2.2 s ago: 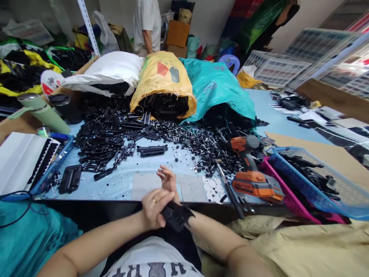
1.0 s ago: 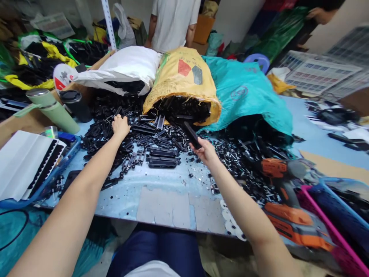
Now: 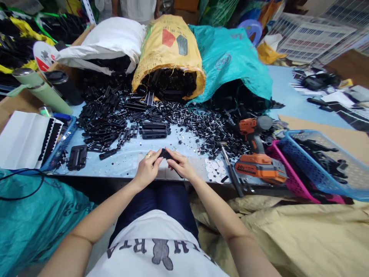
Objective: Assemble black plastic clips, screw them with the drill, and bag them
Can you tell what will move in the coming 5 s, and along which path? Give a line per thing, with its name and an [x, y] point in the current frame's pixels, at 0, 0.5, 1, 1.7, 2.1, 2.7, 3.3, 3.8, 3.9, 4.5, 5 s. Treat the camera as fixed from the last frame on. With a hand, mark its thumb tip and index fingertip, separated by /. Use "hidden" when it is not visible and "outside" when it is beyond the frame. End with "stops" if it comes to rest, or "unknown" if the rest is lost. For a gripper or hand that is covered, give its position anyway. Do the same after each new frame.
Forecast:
black plastic clip body: [171, 160] [167, 165] [161, 161] [160, 162] [160, 163] [162, 161] [160, 163] [159, 163] [159, 164] [162, 166] [166, 174]
short black plastic lever: [161, 155] hidden hidden hidden hidden hidden [152, 172] [152, 172] [152, 172] [152, 168] hidden
long black plastic arm: hidden hidden hidden [190, 150] [178, 172] [184, 165] [180, 168] [181, 168] [181, 168] [183, 169] [180, 176]
left hand: [161, 158]/[164, 150] [158, 163]/[160, 151] [154, 163]/[160, 157] [171, 165]/[174, 156] [171, 171]/[171, 161] [178, 164]/[178, 154] [147, 153]/[145, 155] [148, 160]/[145, 162] [149, 160]/[146, 162] [171, 175]/[169, 164] [167, 172]/[159, 171]
right hand: [167, 162]/[164, 149] [185, 134]/[183, 126] [234, 109]/[236, 104] [181, 158]/[179, 155] [176, 177]/[178, 174] [180, 163]/[182, 161] [180, 150]/[179, 150] [176, 162]/[173, 163] [176, 163]/[171, 162] [174, 173]/[171, 163] [181, 179]/[186, 174]

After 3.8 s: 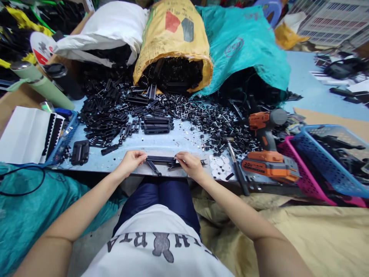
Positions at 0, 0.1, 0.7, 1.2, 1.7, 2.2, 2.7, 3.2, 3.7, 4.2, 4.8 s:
black plastic clip body: [161, 159] [161, 160] [164, 161] [168, 170] [168, 156] [156, 138] stops
black plastic clip body: hidden hidden hidden hidden hidden [149, 87] [161, 114] [179, 158] [172, 156] [165, 158] [168, 158]
long black plastic arm: [183, 165] [184, 165] [186, 165] [183, 172] hidden hidden hidden hidden hidden hidden hidden
left hand: [150, 156]/[147, 158] [150, 156]/[147, 158] [174, 171]/[171, 159] [168, 169]/[161, 167] [171, 171]/[171, 152] [140, 123]/[140, 117] [121, 124]/[123, 126] [155, 156]/[158, 153] [161, 153]/[164, 145] [160, 150]/[164, 141] [161, 160]/[171, 156]
right hand: [178, 159]/[175, 159] [178, 159]/[174, 158] [177, 169]/[174, 159] [183, 176]/[189, 171] [164, 130]/[162, 126] [149, 93]/[153, 87] unknown

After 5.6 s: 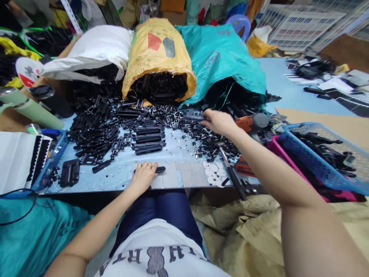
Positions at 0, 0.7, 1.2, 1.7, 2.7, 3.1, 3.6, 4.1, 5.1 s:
black plastic clip body: [155, 169] [155, 175] [162, 172] [162, 172] [159, 173] [159, 169] [162, 175] [171, 218] [147, 160]
long black plastic arm: [195, 117] [172, 176] [178, 177] [186, 177] [186, 178] [185, 178] [179, 179] hidden hidden
left hand: [155, 173]/[159, 165] [167, 183]/[162, 170] [184, 140]/[188, 137] [146, 158]/[147, 157] [148, 173]/[153, 164] [167, 174]/[167, 160] [165, 179]/[158, 173] [148, 225]/[167, 199] [117, 125]/[117, 121]
right hand: [201, 124]/[205, 120] [175, 180]/[177, 175] [185, 179]/[186, 172] [187, 146]/[186, 147] [171, 179]/[168, 172] [151, 182]/[154, 182] [178, 184]/[189, 178] [166, 183]/[156, 164] [154, 100]/[157, 99]

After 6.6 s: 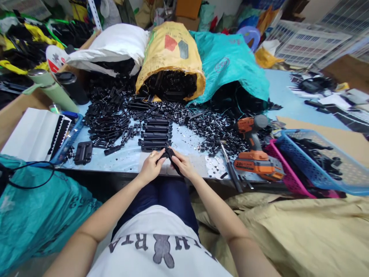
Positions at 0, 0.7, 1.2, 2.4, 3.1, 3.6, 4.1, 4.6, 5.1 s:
black plastic clip body: [174, 161] [162, 165] [160, 162] [160, 161] [160, 161] [161, 162] [163, 164] [181, 204] [157, 160]
short black plastic lever: [163, 155] hidden hidden hidden [154, 168] [154, 168] hidden hidden hidden
long black plastic arm: hidden hidden [176, 165] [184, 169] [184, 169] [184, 169] [185, 168] hidden hidden
left hand: [163, 158]/[166, 149] [157, 164]/[157, 150] [162, 164]/[166, 159] [198, 150]/[202, 150] [147, 155]/[145, 156] [147, 161]/[151, 158] [163, 170]/[166, 162] [163, 193]/[174, 196] [164, 161]/[162, 145]
right hand: [171, 158]/[166, 148] [187, 125]/[184, 119] [179, 163]/[178, 159] [206, 157]/[205, 157] [206, 155]/[204, 153] [177, 160]/[176, 161] [173, 169]/[171, 164] [186, 186]/[174, 191] unknown

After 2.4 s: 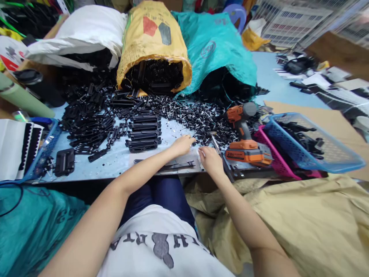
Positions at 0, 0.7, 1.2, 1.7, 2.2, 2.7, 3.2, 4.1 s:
orange cordless drill: [246, 132] [246, 132] [246, 132] [246, 132] [246, 132] [246, 132] [242, 132] [161, 99]
black plastic clip body: [151, 161] [151, 161] [151, 162] [154, 163] [172, 208] [146, 160] [142, 159] [142, 159]
left hand: [189, 145]/[192, 145] [134, 158]/[132, 159] [135, 164]/[140, 160] [153, 171]/[157, 162] [147, 206]/[163, 203] [154, 161]/[150, 145] [155, 130]/[147, 121] [166, 136]/[156, 123]
right hand: [197, 152]/[196, 151] [197, 149]/[195, 147] [167, 159]/[166, 160] [163, 168]/[161, 163] [174, 192]/[163, 196] unknown

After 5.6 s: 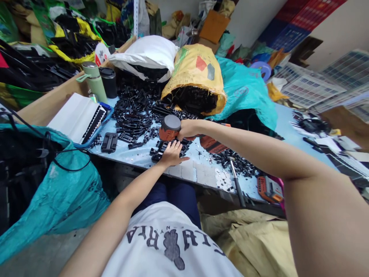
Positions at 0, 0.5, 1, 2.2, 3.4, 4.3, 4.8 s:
orange cordless drill: [190, 132] [183, 137] [196, 137] [225, 131] [219, 136] [215, 152] [278, 166]
left hand: [189, 159]/[183, 145] [189, 157]/[183, 145] [188, 158]/[184, 147] [187, 143]/[185, 136] [185, 162]/[179, 146] [178, 166]/[177, 151] [179, 166]/[178, 149]
right hand: [181, 142]/[182, 142] [175, 148]/[176, 145] [183, 145]/[184, 144] [211, 139]/[214, 139] [206, 145]/[205, 143] [201, 162]/[202, 160] [254, 156]/[256, 157]

